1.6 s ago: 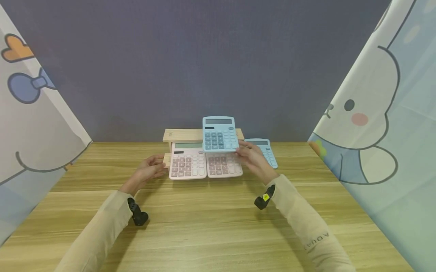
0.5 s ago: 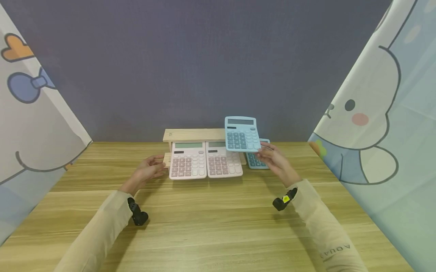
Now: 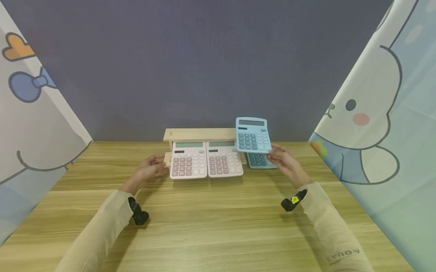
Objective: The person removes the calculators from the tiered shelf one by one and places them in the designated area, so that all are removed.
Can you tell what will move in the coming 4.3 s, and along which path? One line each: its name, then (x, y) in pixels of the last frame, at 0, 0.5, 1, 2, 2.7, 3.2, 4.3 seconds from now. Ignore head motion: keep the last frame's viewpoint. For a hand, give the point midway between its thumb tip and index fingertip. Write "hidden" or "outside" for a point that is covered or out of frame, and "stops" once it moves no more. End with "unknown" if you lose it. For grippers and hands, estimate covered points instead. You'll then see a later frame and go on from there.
light blue calculator: (253, 135) (263, 136) (271, 142) (282, 151) (288, 152) (292, 152) (292, 154)
right hand: (270, 148) (282, 150) (290, 156) (301, 164) (309, 164) (312, 164) (312, 166)

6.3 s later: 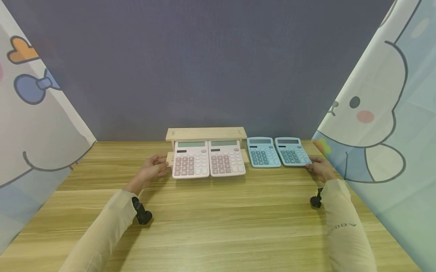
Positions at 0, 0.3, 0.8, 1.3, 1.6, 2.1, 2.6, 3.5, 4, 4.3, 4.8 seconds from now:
right hand: (311, 162) (311, 163) (312, 164) (313, 165) (314, 165) (312, 162) (304, 164) (286, 167) (276, 171) (269, 173) (255, 176)

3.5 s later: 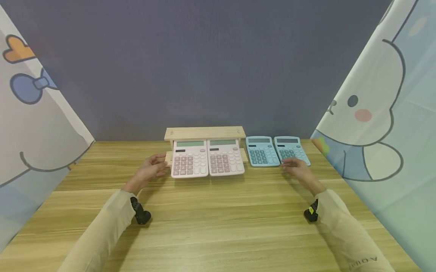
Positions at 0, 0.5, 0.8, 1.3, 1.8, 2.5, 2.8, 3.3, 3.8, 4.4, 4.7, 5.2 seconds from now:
right hand: (285, 166) (275, 170) (268, 172) (254, 176) (246, 175) (242, 169) stops

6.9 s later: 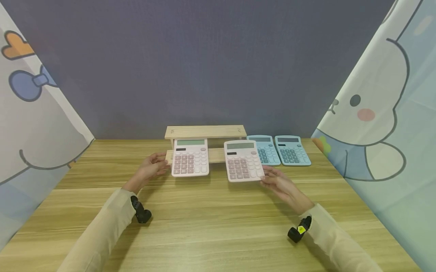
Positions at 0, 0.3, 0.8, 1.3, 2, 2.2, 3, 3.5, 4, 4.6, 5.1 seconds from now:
pink calculator: (244, 161) (249, 163) (258, 165) (266, 166) (274, 171) (275, 172) (274, 176) stops
right hand: (262, 175) (267, 177) (278, 180) (286, 182) (296, 187) (297, 188) (294, 189) (294, 189) (294, 190) (295, 192) (295, 194)

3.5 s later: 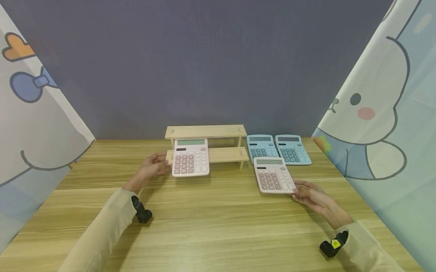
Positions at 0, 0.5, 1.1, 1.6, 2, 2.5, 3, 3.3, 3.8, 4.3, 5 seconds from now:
right hand: (295, 189) (295, 190) (296, 192) (295, 193) (295, 194) (297, 194) (299, 190) (291, 183) (270, 182) (252, 181) (231, 181)

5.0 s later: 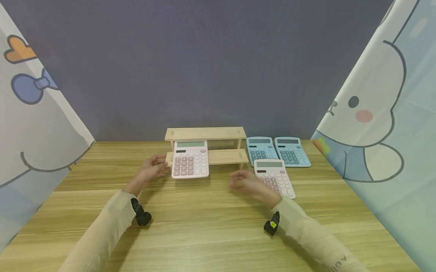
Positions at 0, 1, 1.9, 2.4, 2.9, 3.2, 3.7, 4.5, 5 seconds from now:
right hand: (231, 183) (208, 175) (204, 174) (204, 174) (204, 173) (205, 174) (206, 175) (207, 177) (210, 177)

